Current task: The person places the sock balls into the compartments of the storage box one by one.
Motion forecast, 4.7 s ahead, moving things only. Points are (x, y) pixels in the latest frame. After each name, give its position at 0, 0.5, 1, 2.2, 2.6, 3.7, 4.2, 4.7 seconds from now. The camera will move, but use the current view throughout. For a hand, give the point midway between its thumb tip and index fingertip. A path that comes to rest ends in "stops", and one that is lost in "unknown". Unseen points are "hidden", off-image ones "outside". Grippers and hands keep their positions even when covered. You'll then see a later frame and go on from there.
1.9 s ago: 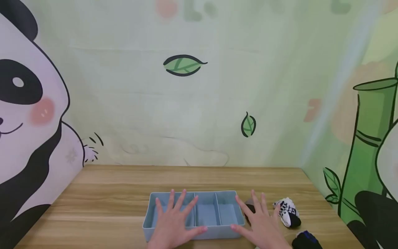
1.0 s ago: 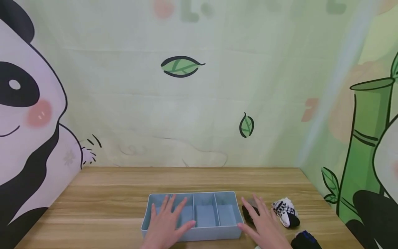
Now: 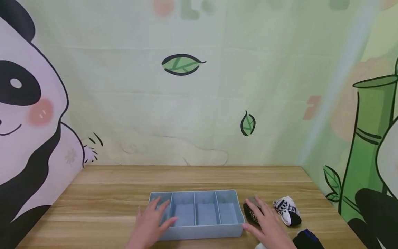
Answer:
left hand: (174, 203) (167, 206) (158, 209) (153, 210) stops
right hand: (237, 204) (241, 205) (243, 206) (251, 217) (256, 230) unknown

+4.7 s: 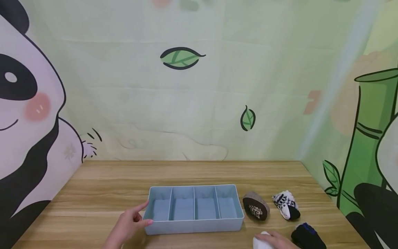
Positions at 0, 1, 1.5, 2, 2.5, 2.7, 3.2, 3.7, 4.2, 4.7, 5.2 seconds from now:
white sock ball: (263, 242) (260, 223) (253, 211) (245, 207) (238, 202) (236, 200) (230, 201) (229, 200) (229, 201) (227, 200) (229, 204)
right hand: (251, 235) (247, 214) (243, 203) (236, 198) (230, 195) (228, 193) (222, 195) (220, 194) stops

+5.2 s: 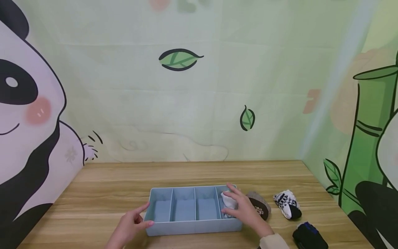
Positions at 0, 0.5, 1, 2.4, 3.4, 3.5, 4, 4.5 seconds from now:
right hand: (218, 195) (222, 196) (227, 199) (248, 207) (268, 211) (269, 212) (278, 217) (288, 220)

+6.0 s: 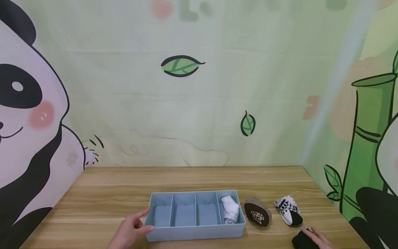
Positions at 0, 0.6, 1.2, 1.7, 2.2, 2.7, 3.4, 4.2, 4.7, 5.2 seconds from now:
black sock ball with blue trim: hidden hidden (301, 237) (294, 232) (286, 225) (276, 220) (260, 215) (243, 212) (231, 208) (220, 208)

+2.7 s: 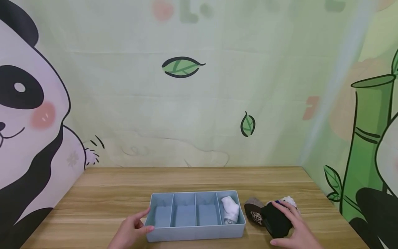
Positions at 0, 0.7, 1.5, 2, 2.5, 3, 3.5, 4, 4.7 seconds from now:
black sock ball with blue trim: (276, 220) (260, 216) (243, 212) (231, 209) (220, 209) (212, 207) (208, 209) stops
right hand: (262, 211) (249, 208) (232, 206) (223, 204) (213, 204) (205, 202) (202, 202) (202, 204) (208, 202)

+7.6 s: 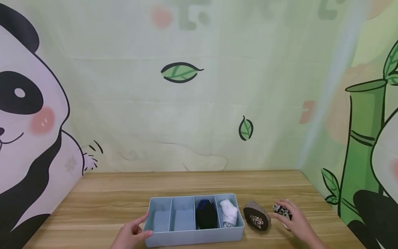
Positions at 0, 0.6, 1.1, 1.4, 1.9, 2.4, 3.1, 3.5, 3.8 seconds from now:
right hand: (266, 200) (269, 202) (272, 203) (273, 206) (271, 210) (270, 212) (271, 207) (271, 204) (271, 202)

